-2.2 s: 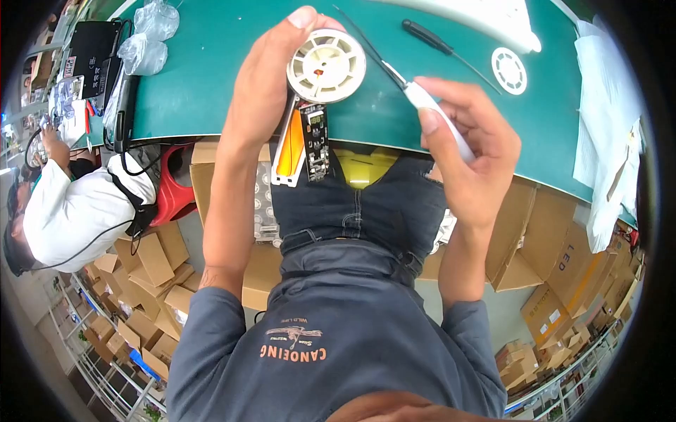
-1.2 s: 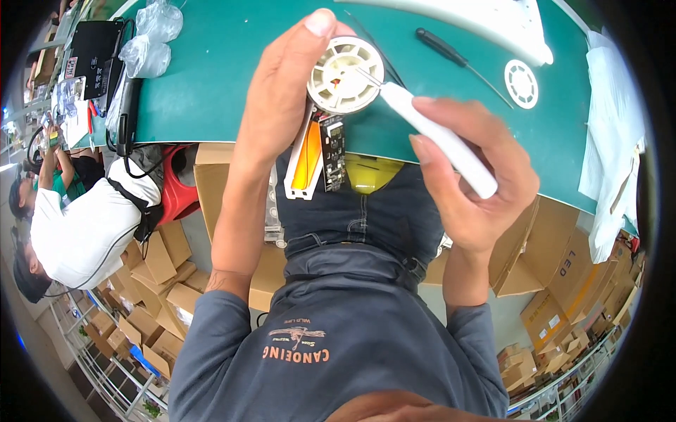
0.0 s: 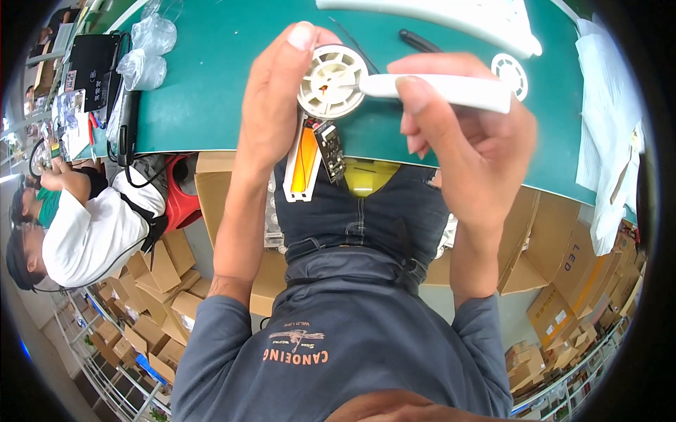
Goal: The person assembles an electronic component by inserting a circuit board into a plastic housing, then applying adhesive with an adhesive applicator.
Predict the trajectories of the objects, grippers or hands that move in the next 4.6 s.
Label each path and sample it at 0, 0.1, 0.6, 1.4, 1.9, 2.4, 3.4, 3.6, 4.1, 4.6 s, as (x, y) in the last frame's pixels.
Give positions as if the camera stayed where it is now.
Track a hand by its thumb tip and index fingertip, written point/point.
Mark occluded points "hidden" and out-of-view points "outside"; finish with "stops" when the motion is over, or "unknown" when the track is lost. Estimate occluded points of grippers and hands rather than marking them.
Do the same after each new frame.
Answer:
white handheld fan housing: (321, 109) (321, 109) (301, 108) (377, 69) (424, 61) (437, 67) (482, 89) (479, 90) (448, 81) (452, 61)
black circuit board: (330, 152) (330, 152) (321, 153) (416, 98) (453, 72) hidden hidden hidden hidden hidden
white adhesive applicator: (433, 92) (438, 91) (555, 133) (524, 81) stops
thin metal rod: hidden hidden hidden (337, 81) (371, 77) (415, 74) (405, 111) (390, 95) (392, 40) (327, 66)
left hand: (296, 26)/(338, 48) (294, 26)/(338, 49) (264, 32)/(319, 42) (301, 12)/(342, 16) (383, 65)/(390, 100) (395, 104)/(397, 133) (383, 143)/(397, 133) (394, 142)/(388, 115) (412, 92)/(395, 74) (339, 128)/(346, 123)
right hand: (410, 80)/(397, 70) (422, 82)/(406, 70) (541, 125)/(558, 100) (384, 116)/(383, 80) (452, 90)/(416, 79) (474, 110)/(433, 90) (507, 114)/(437, 77) (507, 116)/(434, 78) (476, 125)/(419, 78) (491, 99)/(436, 77)

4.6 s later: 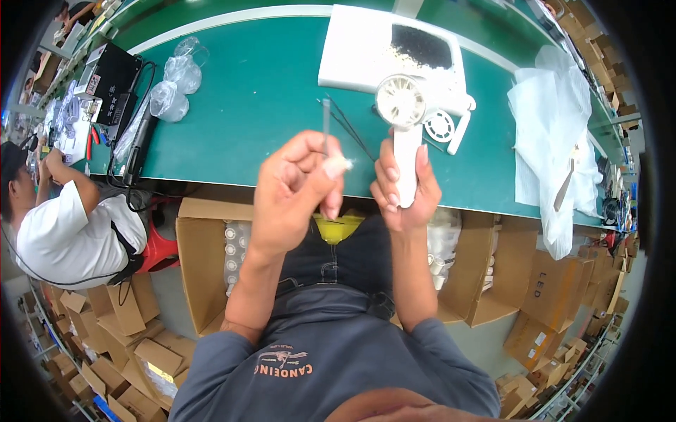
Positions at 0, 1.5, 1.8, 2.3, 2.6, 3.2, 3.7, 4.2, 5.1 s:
white handheld fan housing: (405, 124) (383, 138) (382, 139) (398, 135) (402, 138) (358, 138) (339, 129) (346, 137) (325, 152)
black circuit board: hidden (405, 147) (401, 148) (396, 151) (393, 153) (387, 157) (352, 162) (376, 176) (338, 190)
thin metal rod: (326, 127) (325, 116) (339, 128) (341, 166) (341, 182) (302, 112) stops
left hand: (337, 163)/(340, 161) (350, 142)/(349, 140) (350, 139)/(345, 143) (345, 179)/(329, 193) (341, 191)/(333, 196) (330, 140)/(326, 104) (329, 122)/(345, 106) (324, 118)/(352, 107) (306, 130)/(340, 122)
right hand: (430, 147)/(394, 136) (407, 163)/(377, 143) (403, 163)/(374, 142) (427, 152)/(381, 139) (428, 152)/(383, 142) (377, 171)/(368, 139) (353, 186)/(369, 141) (375, 194)/(388, 163) (461, 142)/(474, 149)

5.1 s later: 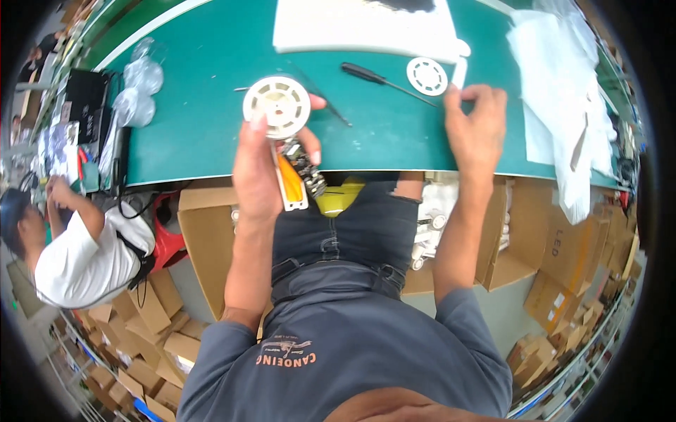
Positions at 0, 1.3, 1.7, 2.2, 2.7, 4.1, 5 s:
white handheld fan housing: (281, 129) (287, 132) (289, 130) (292, 128) (296, 131) (303, 127) (309, 132)
black circuit board: (303, 169) (305, 166) (310, 166) (314, 174) (313, 166) (317, 168) (321, 177)
white adhesive applicator: (458, 76) (395, 158) (347, 150) (338, 145) (377, 116) (365, 142) (386, 112)
left hand: (251, 110)/(294, 91) (250, 111)/(288, 95) (242, 115)/(293, 95) (265, 119)/(287, 95) (260, 114)/(295, 94) (294, 121)/(285, 89) (284, 113)/(301, 95)
right hand: (452, 90)/(469, 97) (367, 154)/(375, 121) (328, 144)/(327, 117) (319, 141)/(322, 122) (364, 114)/(356, 102) (333, 133)/(333, 115) (384, 106)/(363, 102)

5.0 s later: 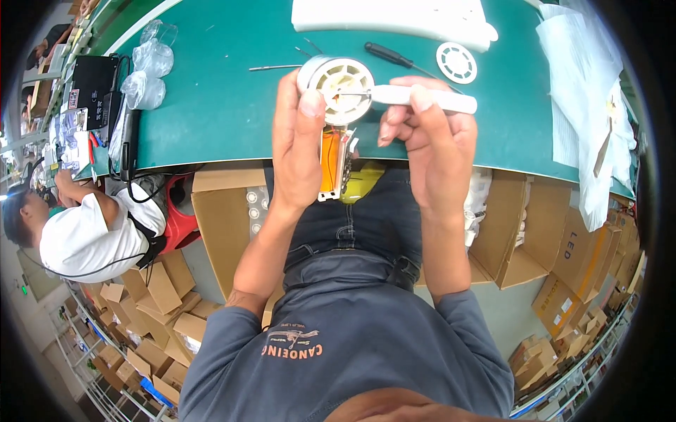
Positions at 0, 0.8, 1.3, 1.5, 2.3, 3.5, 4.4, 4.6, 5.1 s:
white adhesive applicator: (423, 99) (505, 66) (497, 76) (504, 76) (501, 83) (418, 150) (420, 141) (424, 131) (427, 121)
left hand: (311, 92)/(329, 74) (283, 92)/(323, 73) (288, 90)/(327, 70) (287, 90)/(326, 71) (300, 95)/(325, 75) (298, 93)/(330, 73) (327, 100)/(332, 71) (320, 98)/(331, 75) (302, 94)/(328, 70)
right hand: (421, 92)/(398, 86) (497, 60)/(493, 37) (490, 76)/(488, 51) (496, 74)/(492, 48) (491, 83)/(489, 56) (398, 148)/(407, 117) (398, 134)/(401, 108) (406, 129)/(405, 103) (424, 119)/(409, 98)

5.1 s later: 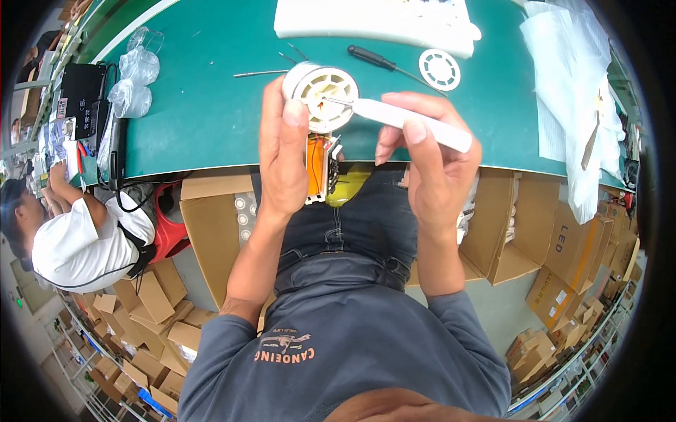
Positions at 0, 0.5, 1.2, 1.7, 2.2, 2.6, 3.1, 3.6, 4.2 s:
white handheld fan housing: (321, 120) (325, 107) (322, 115) (322, 115) (312, 119) (309, 122) (317, 120) stops
white adhesive applicator: (410, 122) (386, 141) (371, 166) (389, 149) (479, 73) (479, 88) (489, 98) (490, 99) (485, 92)
left hand: (285, 100)/(311, 74) (324, 108)/(308, 72) (302, 99)/(312, 76) (278, 95)/(313, 73) (266, 95)/(306, 75) (266, 98)/(305, 77) (272, 97)/(310, 77) (262, 94)/(313, 78) (265, 94)/(316, 79)
right hand: (407, 121)/(392, 101) (369, 136)/(371, 110) (363, 158)/(363, 136) (378, 156)/(381, 126) (466, 71)/(473, 49) (470, 92)/(473, 65) (496, 104)/(500, 85) stops

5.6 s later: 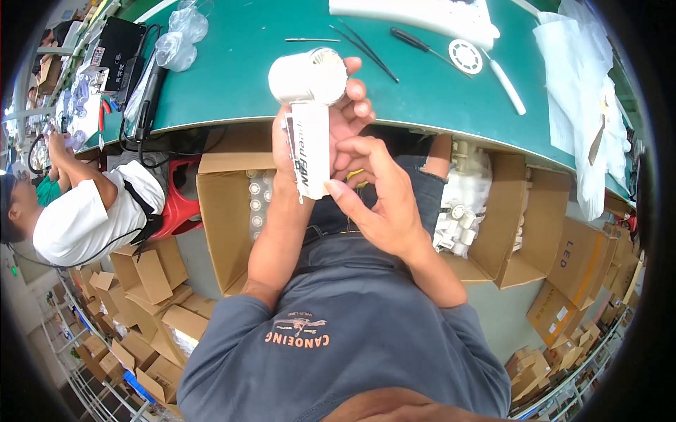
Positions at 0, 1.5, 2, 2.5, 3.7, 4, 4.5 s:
white handheld fan housing: (308, 105) (342, 172) (328, 92) (339, 73) (338, 69) (346, 76) (349, 75)
black circuit board: (289, 142) (370, 206) (377, 136) (383, 95) (383, 108) (397, 107) (394, 112)
left hand: (286, 87)/(354, 62) (314, 148)/(342, 121) (311, 82)/(306, 50) (328, 71)/(337, 47) (339, 78)/(346, 51) (352, 87)/(348, 59) (367, 93)/(356, 57)
right hand: (328, 188)/(342, 149) (354, 234)/(372, 192) (370, 150)/(383, 125) (387, 118)/(386, 83) (383, 131)/(385, 95) (393, 128)/(399, 96) (395, 130)/(399, 94)

